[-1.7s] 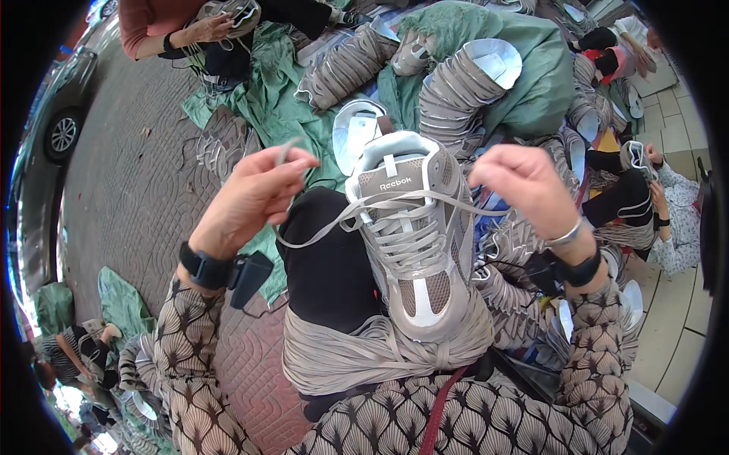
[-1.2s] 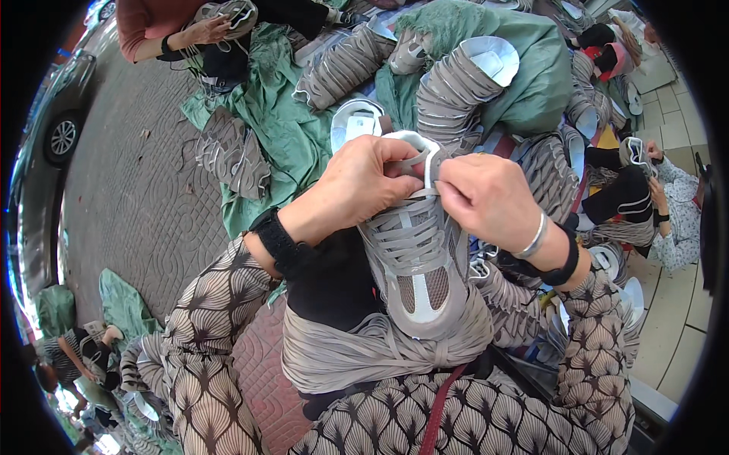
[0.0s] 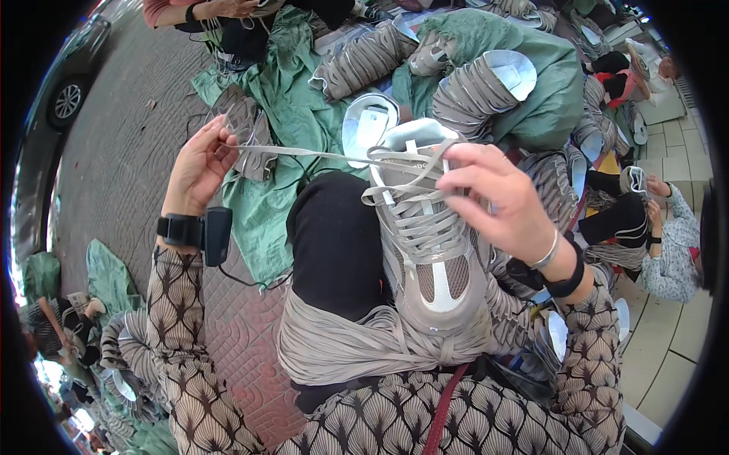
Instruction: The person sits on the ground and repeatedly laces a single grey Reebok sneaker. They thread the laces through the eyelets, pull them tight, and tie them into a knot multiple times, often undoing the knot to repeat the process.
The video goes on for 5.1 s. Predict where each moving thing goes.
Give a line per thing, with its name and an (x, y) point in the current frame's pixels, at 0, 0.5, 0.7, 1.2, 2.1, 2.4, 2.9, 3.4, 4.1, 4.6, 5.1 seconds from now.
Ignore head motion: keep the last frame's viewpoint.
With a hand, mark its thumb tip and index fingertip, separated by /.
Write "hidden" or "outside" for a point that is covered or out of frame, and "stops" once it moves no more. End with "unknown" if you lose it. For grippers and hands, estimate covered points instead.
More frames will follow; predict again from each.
grey Reebok sneaker upper: (427, 227) (422, 232) (422, 232) (419, 235) (419, 233) (415, 237) (426, 230) (433, 225) (420, 209) (434, 222) (442, 235)
flat grey shoelace: (416, 191) (414, 192) (414, 192) (416, 202) (406, 198) (410, 224) (414, 223) (417, 220) (411, 215) (424, 201) (424, 201)
left hand: (215, 122)/(226, 117) (193, 146)/(205, 134) (200, 144)/(215, 131) (198, 152)/(213, 137) (155, 185)/(172, 165) (299, 187)/(306, 194) (370, 206)/(354, 211) (381, 196)/(382, 162) (339, 78)/(327, 77) (319, 159)/(355, 133) (387, 248)/(402, 225)
right hand: (459, 196)/(454, 184) (456, 230)/(461, 225) (446, 200)/(448, 191) (449, 240)/(447, 233) (418, 191)/(407, 169) (430, 244)/(429, 238) (434, 253)/(434, 247) (436, 249)/(435, 243) (424, 232)/(419, 226) (483, 214)/(475, 190) (476, 228)/(472, 220)

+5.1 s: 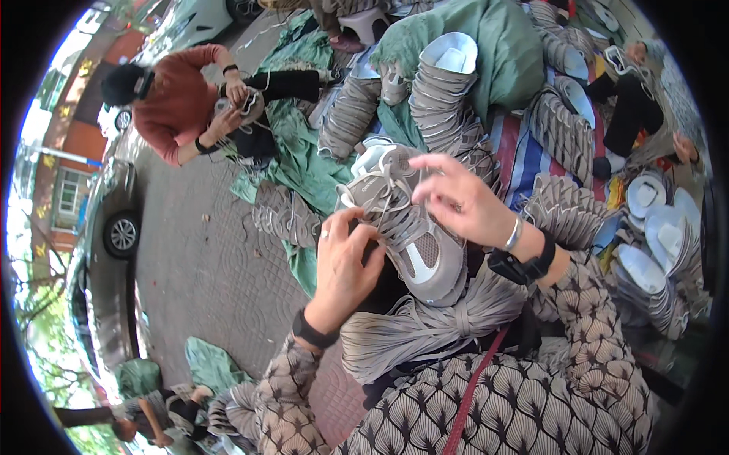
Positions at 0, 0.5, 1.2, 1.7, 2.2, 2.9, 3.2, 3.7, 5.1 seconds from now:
grey Reebok sneaker upper: (410, 222) (394, 214) (392, 216) (492, 91) (446, 71) stops
grey Reebok sneaker upper: hidden hidden (342, 198) (406, 189) (416, 215) (403, 226) (400, 220) stops
flat grey shoelace: hidden hidden hidden hidden hidden hidden (500, 288) (475, 270) (416, 278)
left hand: (378, 250)/(375, 228) (442, 277)/(428, 226) (303, 234)/(304, 220) (400, 258)/(399, 226) (457, 315)/(475, 285) (420, 289)/(427, 252) (484, 308)/(488, 289) (291, 368)/(313, 389) (421, 295)/(402, 293)
right hand: (439, 203)/(425, 199) (443, 216)/(441, 186) (431, 145)/(424, 153) (480, 120)/(476, 113) (422, 143)/(419, 145) (503, 311)/(505, 299) (522, 288)/(524, 282) unknown

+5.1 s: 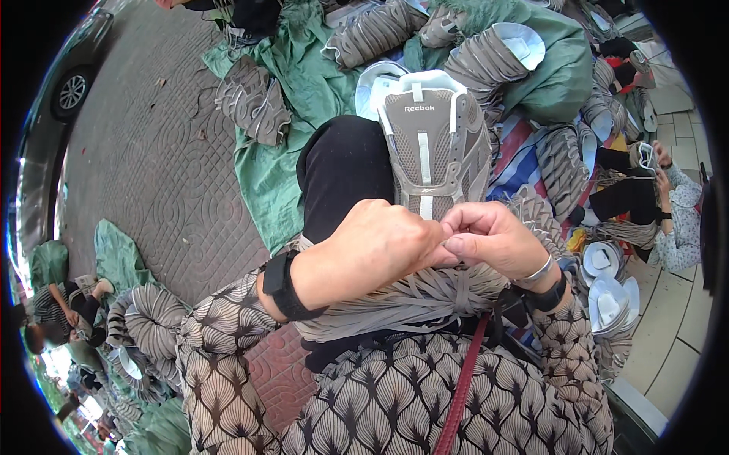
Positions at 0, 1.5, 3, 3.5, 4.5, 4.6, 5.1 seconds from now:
grey Reebok sneaker upper: (435, 154) (436, 166) (445, 166) stops
flat grey shoelace: (444, 237) (433, 183) (436, 179) (437, 181) (444, 190) stops
left hand: (442, 258)/(418, 246) (424, 181)/(417, 174) (99, 302)/(105, 296) (149, 193)/(155, 188) (395, 195)/(395, 183) (394, 195)/(392, 185) (407, 184)/(401, 180)
right hand: (451, 238)/(446, 236) (452, 185)/(448, 179) (651, 268)/(653, 265) (649, 229)/(653, 215) (494, 208)/(497, 200) (499, 212)/(501, 204) (483, 188)/(486, 183)

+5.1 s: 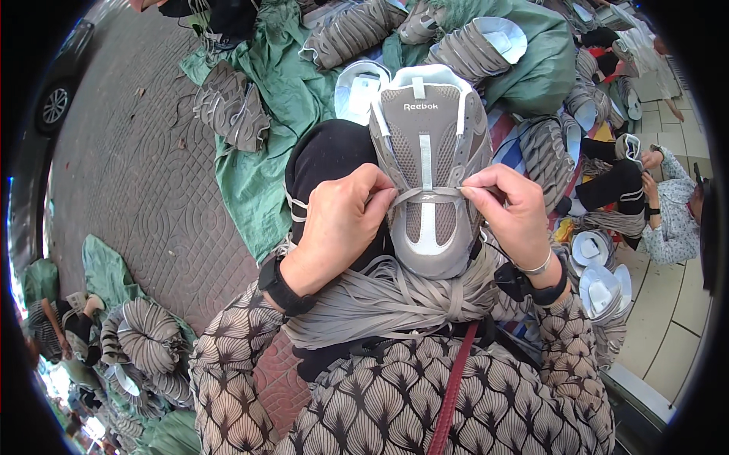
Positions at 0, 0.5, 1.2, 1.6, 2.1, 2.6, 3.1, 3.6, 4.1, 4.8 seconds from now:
left hand: (389, 191)/(383, 187) (393, 193)/(383, 194) (386, 194)/(396, 168) (398, 202)/(388, 186) (397, 179)/(392, 179) (416, 159)/(412, 162) (401, 91)/(401, 100) (393, 78)/(392, 70) outside/(428, 0) outside
right hand: (468, 191)/(471, 185) (457, 188)/(463, 185) (464, 187)/(465, 169) (464, 197)/(462, 172) (448, 183)/(457, 181) (439, 173)/(444, 171) (423, 49)/(419, 59) (402, 72)/(385, 85) unknown

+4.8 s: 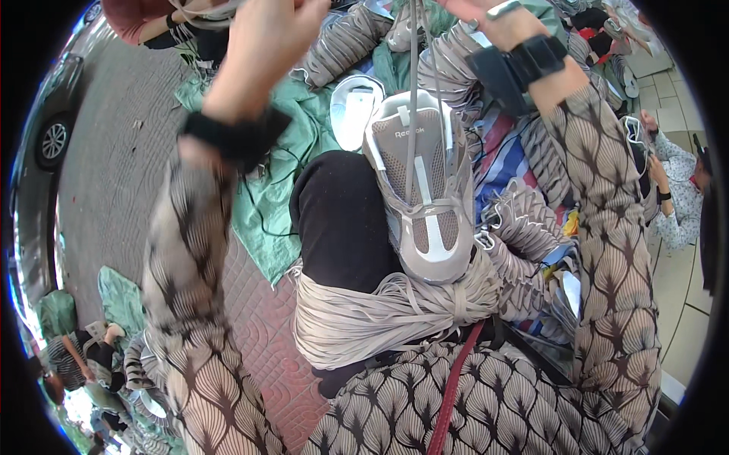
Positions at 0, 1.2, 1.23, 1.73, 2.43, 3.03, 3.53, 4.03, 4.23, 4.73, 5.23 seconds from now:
flat grey shoelace: (428, 207) (421, 209) (421, 209) (418, 205) (418, 207) (433, 217) (427, 209) (410, 130) (412, 141) (429, 136) (416, 140)
left hand: outside/(324, 9) (397, 222)/(385, 218) (398, 221)/(385, 217) (395, 213)/(376, 218) (398, 225)/(382, 219) (429, 281)/(448, 242) (430, 281)/(449, 242) (444, 207)/(430, 202) (424, 220)/(414, 218) (433, 211)/(430, 201) (426, 214)/(424, 208)
right hand: outside (441, 179)/(440, 168) (443, 196)/(441, 182) (442, 198)/(440, 180) (447, 202)/(448, 192) (484, 23)/(473, 58) outside outside outside outside outside

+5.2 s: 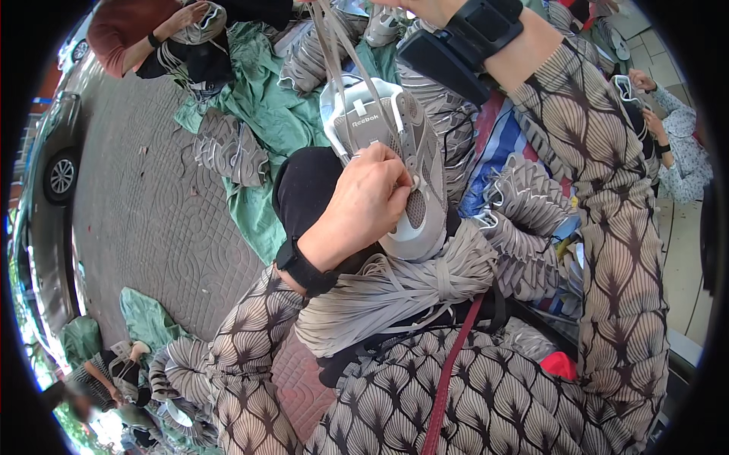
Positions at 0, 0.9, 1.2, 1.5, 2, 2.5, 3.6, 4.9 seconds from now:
flat grey shoelace: (367, 119) (391, 189) (400, 190) (390, 187) (375, 185) (385, 178) stops
left hand: (400, 192)/(398, 186) (413, 219)/(420, 188) (393, 201)/(381, 161) (345, 94)/(365, 117) (345, 38)/(385, 52) (115, 233)/(128, 221) (337, 175)/(335, 170) (355, 188)/(350, 196)
right hand: outside outside outside outside (367, 149)/(366, 155) (669, 85)/(673, 92) (431, 165)/(432, 166) unknown

